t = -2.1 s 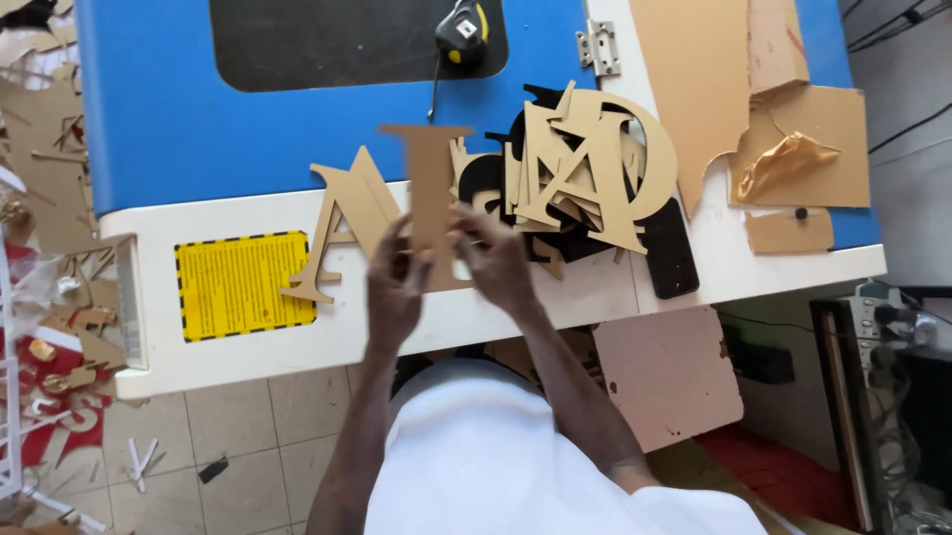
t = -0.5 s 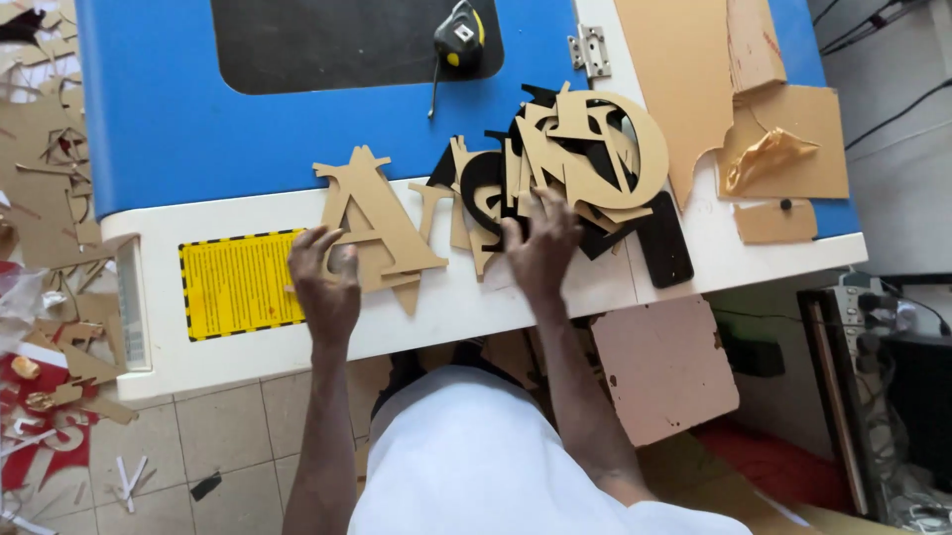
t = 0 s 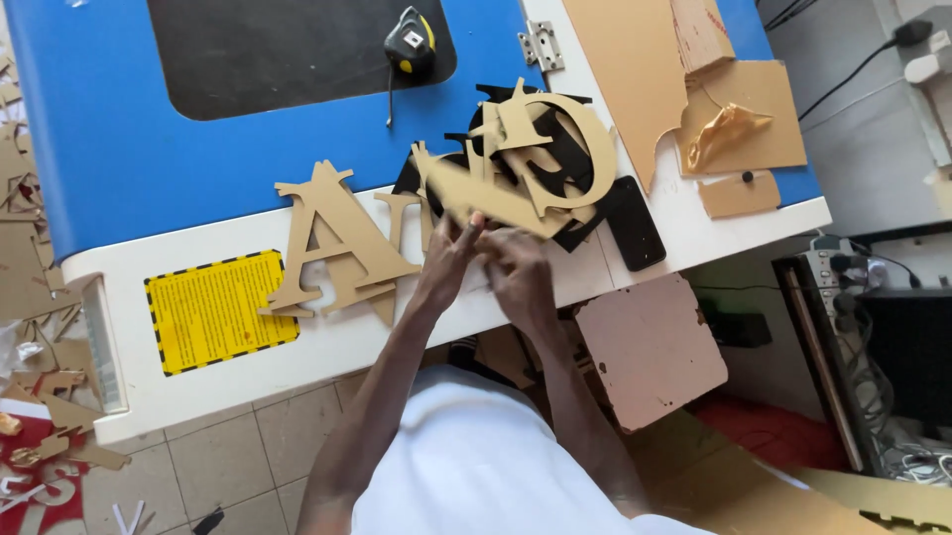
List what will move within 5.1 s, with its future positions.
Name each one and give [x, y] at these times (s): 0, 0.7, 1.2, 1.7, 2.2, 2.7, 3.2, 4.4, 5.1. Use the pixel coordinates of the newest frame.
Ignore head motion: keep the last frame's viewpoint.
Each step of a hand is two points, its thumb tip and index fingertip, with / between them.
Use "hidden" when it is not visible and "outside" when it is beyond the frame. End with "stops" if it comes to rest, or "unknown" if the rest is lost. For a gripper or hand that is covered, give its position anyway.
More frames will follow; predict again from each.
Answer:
tan letter N: [491, 198] [331, 234] [351, 238] [342, 248] [342, 248] [342, 248] hidden hidden hidden
tan letter D: [558, 152] [558, 152] [558, 152] [487, 175] [338, 236] stops
tan and black letter T: hidden hidden hidden [493, 179] [493, 179] [512, 174] [349, 213] [358, 235] [358, 235]
left hand: [485, 212]/[481, 201] [320, 244]/[284, 210] [309, 238]/[290, 204] [291, 238]/[287, 212] [277, 233]/[246, 207] [440, 217]/[437, 191] [339, 233]/[332, 199] [465, 225]/[466, 199] [462, 239]/[464, 220]
right hand: [476, 259]/[472, 241] [397, 285]/[389, 244] [533, 230]/[540, 191] [435, 264]/[440, 217] [371, 295]/[365, 260] [490, 222]/[500, 199] [426, 223]/[411, 204] [546, 223]/[564, 197] [571, 247]/[562, 203]

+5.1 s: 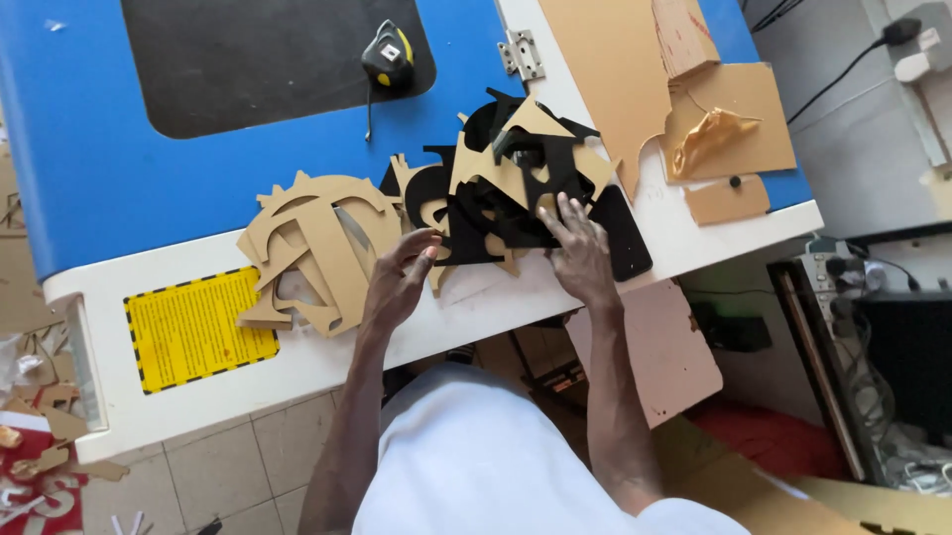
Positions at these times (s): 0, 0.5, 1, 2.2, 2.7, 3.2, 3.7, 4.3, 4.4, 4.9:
tan and black letter E: [538, 186] [330, 201] [319, 226] hidden hidden hidden hidden hidden hidden hidden
tan letter H: [518, 155] [518, 155] [542, 171] [331, 236] [316, 235] [326, 253] stops
tan and black letter N: hidden hidden hidden [523, 149] [523, 149] [523, 149] [523, 149] [519, 149] [516, 129] [320, 215]
left hand: [435, 250]/[438, 230] [325, 259]/[318, 238] [315, 244]/[283, 221] [320, 324]/[281, 283] [307, 290]/[256, 256] [293, 291]/[258, 239] [412, 239]/[397, 200] [459, 196]/[471, 171] [447, 193]/[456, 174] [350, 298]/[353, 309]
right hand: [550, 254]/[540, 210] [401, 289]/[388, 272] [527, 232]/[542, 198] [391, 236]/[375, 212] [366, 244]/[370, 204] [372, 271]/[380, 228] [467, 221]/[489, 185] [539, 220]/[546, 207] [533, 213]/[556, 186] [373, 281]/[352, 266]

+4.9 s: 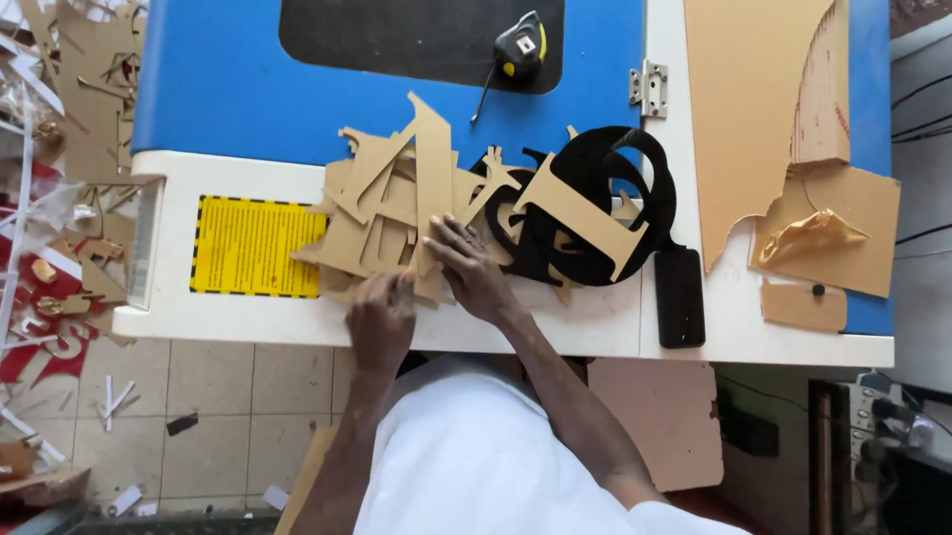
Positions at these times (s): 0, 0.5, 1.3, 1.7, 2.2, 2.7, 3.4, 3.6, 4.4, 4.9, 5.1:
tan and black letter N: [416, 186] [424, 218] [404, 241] [404, 241] [404, 241] hidden hidden hidden hidden hidden hidden
tan letter I: [580, 215] [580, 215] [458, 233] [386, 231] [381, 220] hidden hidden hidden hidden hidden hidden
tan and black letter O: [591, 205] [591, 205] [591, 205] [591, 205] [576, 210] [394, 223] [395, 223] [395, 223] hidden hidden hidden
tan and black letter O: [613, 190] [613, 190] [613, 190] [613, 190] [613, 190] [613, 190] [616, 215] [604, 200] [400, 225] stops
tan and black letter U: hidden hidden hidden hidden hidden hidden [591, 218] [591, 218] [599, 223] [571, 189] [466, 280]
left hand: [410, 273]/[408, 283] [385, 236]/[361, 202] [455, 250]/[461, 227] [382, 222]/[360, 182] [394, 221]/[374, 180] [308, 246]/[295, 214] [442, 238]/[446, 228] [473, 236]/[476, 221] [360, 236]/[341, 201] [428, 282]/[431, 201] [422, 263]/[461, 264]
right hand: [434, 262]/[421, 241] [454, 271]/[438, 268] [448, 242]/[471, 208] [443, 239]/[448, 212] [559, 254]/[561, 228] [441, 147]/[437, 132] [563, 246]/[578, 228] [575, 243]/[594, 215] [570, 251]/[605, 230] [494, 267]/[538, 217] [431, 257]/[436, 224]

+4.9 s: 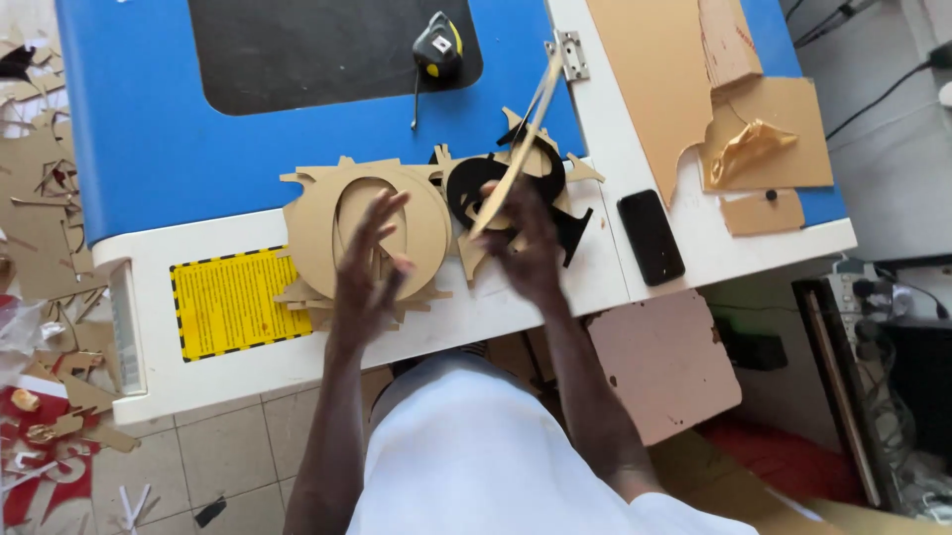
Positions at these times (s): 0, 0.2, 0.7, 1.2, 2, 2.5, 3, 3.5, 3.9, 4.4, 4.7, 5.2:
tan and black letter U: [518, 149] [445, 260] [397, 256] [356, 223] [352, 229] [352, 229] [352, 229] [352, 229] [352, 229] [352, 229] hidden hidden
tan and black letter I: [547, 215] [547, 215] [547, 215] [547, 215] [480, 208] [360, 221] [370, 224] [370, 224] hidden hidden hidden hidden
tan and black letter S: [503, 181] [503, 181] [503, 181] [503, 181] [503, 181] [503, 181] [507, 195] [484, 173] [375, 219] [380, 217] [380, 217] hidden
tan letter X: hidden [521, 193] [521, 193] [521, 193] [521, 193] [521, 193] [521, 193] [521, 193] [521, 193] [549, 198] [470, 158] [368, 216]
left hand: [409, 263]/[391, 191] [399, 249]/[436, 239] [411, 337]/[422, 295] [380, 288]/[389, 265] [426, 270]/[396, 216] [389, 293]/[397, 271] [435, 273]/[438, 248] [464, 236]/[477, 195] [424, 314]/[400, 258] [490, 265]/[489, 232] [390, 258]/[369, 225] [340, 264]/[337, 250]
right hand: [468, 241]/[496, 184] [408, 252]/[403, 217] [369, 249]/[362, 223] [371, 283]/[374, 273] [507, 208]/[491, 195] [408, 216]/[356, 203] [509, 214]/[523, 174] [477, 192]/[482, 152] [467, 214]/[461, 202] [534, 233]/[560, 189] [476, 215]/[487, 172] [447, 216]/[459, 191]

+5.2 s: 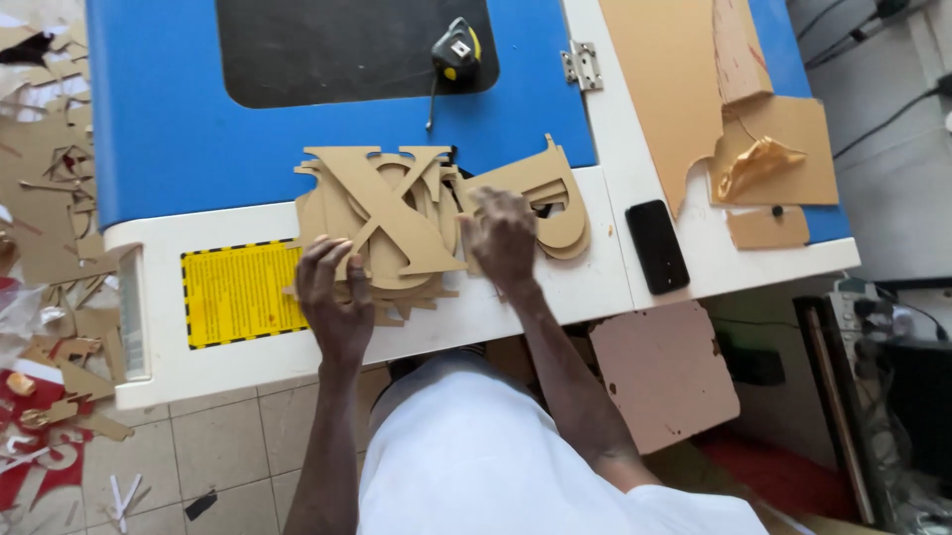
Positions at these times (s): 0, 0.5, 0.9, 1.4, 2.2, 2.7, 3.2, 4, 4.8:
tan letter R: [533, 201] [552, 222] [565, 225] [381, 189] [379, 208] [379, 208] hidden hidden hidden
tan letter E: hidden hidden [543, 250] [543, 250] [536, 242] [443, 191] [390, 209] [386, 209] [403, 223]
tan and black letter I: hidden hidden hidden [506, 229] [506, 229] [506, 229] [503, 229] [331, 232] [363, 233]
left hand: [354, 259]/[351, 244] [458, 237]/[467, 227] [425, 238]/[430, 229] [294, 246]/[291, 232] [493, 249]/[501, 237] [287, 251]/[282, 237] [356, 236]/[356, 224] [300, 231]/[290, 213] [326, 226]/[304, 213]
right hand: [459, 217]/[471, 193] [542, 230]/[550, 202] [559, 224]/[559, 192] [391, 199]/[364, 179] [532, 246]/[542, 217] [448, 200]/[431, 179] [494, 249]/[495, 214] [391, 262]/[361, 231] [438, 216]/[462, 189]

